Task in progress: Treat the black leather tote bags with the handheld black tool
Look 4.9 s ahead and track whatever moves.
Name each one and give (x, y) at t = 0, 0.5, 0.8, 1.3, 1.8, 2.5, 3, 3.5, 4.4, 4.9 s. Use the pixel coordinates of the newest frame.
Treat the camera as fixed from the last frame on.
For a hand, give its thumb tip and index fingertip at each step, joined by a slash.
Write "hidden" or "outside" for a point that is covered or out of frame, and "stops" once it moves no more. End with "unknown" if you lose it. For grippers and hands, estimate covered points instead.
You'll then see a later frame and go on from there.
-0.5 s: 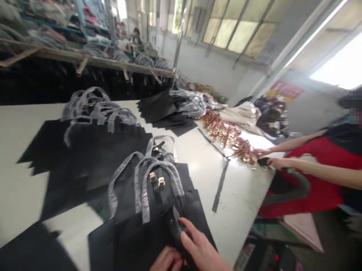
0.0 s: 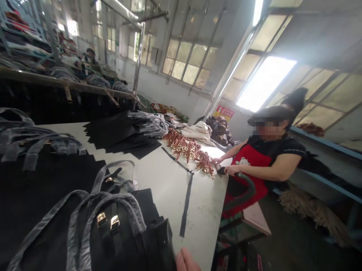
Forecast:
black handheld trimmer tool: (147, 270) (160, 257) outside outside outside outside hidden hidden outside outside
black leather tote bag: (122, 260) (122, 260) (122, 260) (122, 260) (122, 260) (122, 260) (122, 260) (122, 260) outside outside

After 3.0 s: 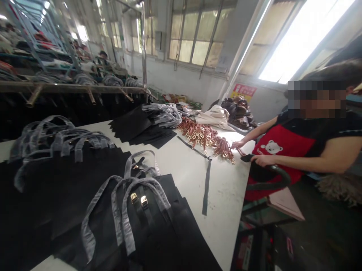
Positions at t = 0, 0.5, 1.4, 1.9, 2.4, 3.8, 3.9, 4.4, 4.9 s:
black leather tote bag: (158, 256) (158, 256) outside outside outside outside outside outside outside

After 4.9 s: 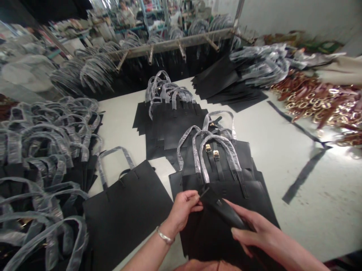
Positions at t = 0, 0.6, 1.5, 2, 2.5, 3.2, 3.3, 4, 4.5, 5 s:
black handheld trimmer tool: (221, 209) (239, 199) (241, 209) (242, 216) (247, 211) (245, 218) (245, 216) (256, 209) (291, 226) (330, 239)
black leather tote bag: (223, 221) (222, 212) (224, 195) (229, 224) (230, 225) (227, 227) (228, 227) (226, 225) (229, 213) (243, 215)
left hand: (204, 196)/(202, 201) (206, 178)/(211, 177) (218, 163)/(215, 165) (219, 189)/(217, 197) (225, 199)/(222, 202) (227, 210)/(228, 204) (229, 212)/(230, 207) (207, 200)/(211, 189) (202, 183)/(198, 183) (247, 174)/(228, 168)
right hand: (227, 224)/(218, 198) (239, 208)/(236, 191) unknown

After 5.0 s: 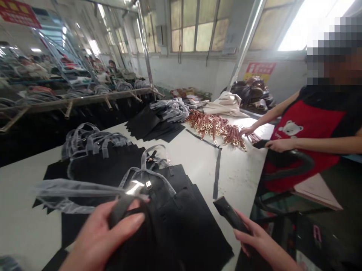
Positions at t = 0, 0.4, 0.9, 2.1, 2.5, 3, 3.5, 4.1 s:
black handheld trimmer tool: (230, 215) (245, 208) (225, 208) (211, 189) (203, 201) (207, 205) (203, 211) (191, 185)
black leather tote bag: (144, 248) (203, 228) (200, 223) stops
left hand: (143, 207)/(142, 206) (201, 216)/(200, 208) (194, 230)/(199, 216) (198, 233)/(200, 217) (197, 233)/(198, 218) (196, 233)/(199, 219) (195, 236)/(198, 224) (196, 240)/(199, 228)
right hand: (233, 229)/(231, 209) (246, 219)/(247, 203) (217, 204)/(216, 199) (207, 194)/(209, 185) (201, 205)/(198, 196) (202, 205)/(199, 199) (203, 216)/(199, 204) (188, 190)/(189, 180)

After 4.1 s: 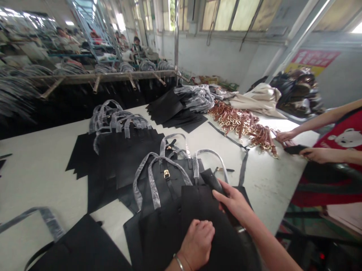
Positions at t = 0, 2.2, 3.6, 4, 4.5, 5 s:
black handheld trimmer tool: (215, 186) (209, 212) (204, 214) (200, 216) (184, 222) (175, 226)
black leather tote bag: (218, 227) outside outside stops
left hand: (212, 242)/(217, 231) outside (195, 248)/(193, 228) (190, 245)/(183, 227) (190, 248)/(187, 232) (188, 248)/(188, 241)
right hand: (213, 191)/(212, 179) (209, 218)/(207, 204) (203, 221)/(201, 206) (198, 221)/(196, 207) (184, 226)/(181, 213) (175, 235)/(173, 218)

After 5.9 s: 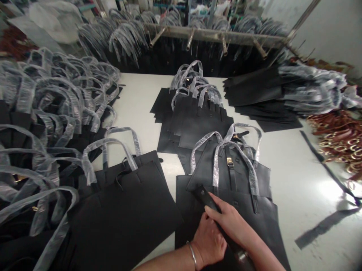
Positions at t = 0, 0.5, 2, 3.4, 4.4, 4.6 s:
black handheld trimmer tool: (208, 202) (203, 191) (221, 202) (241, 206) (266, 232) (265, 236)
black leather tote bag: (233, 232) (233, 232) (235, 241) (238, 243) (246, 236) (244, 244)
right hand: (207, 206)/(205, 191) (205, 197)/(204, 185) (223, 214)/(221, 195) (240, 213)/(238, 195) (267, 244)/(263, 220) (272, 256)/(263, 227)

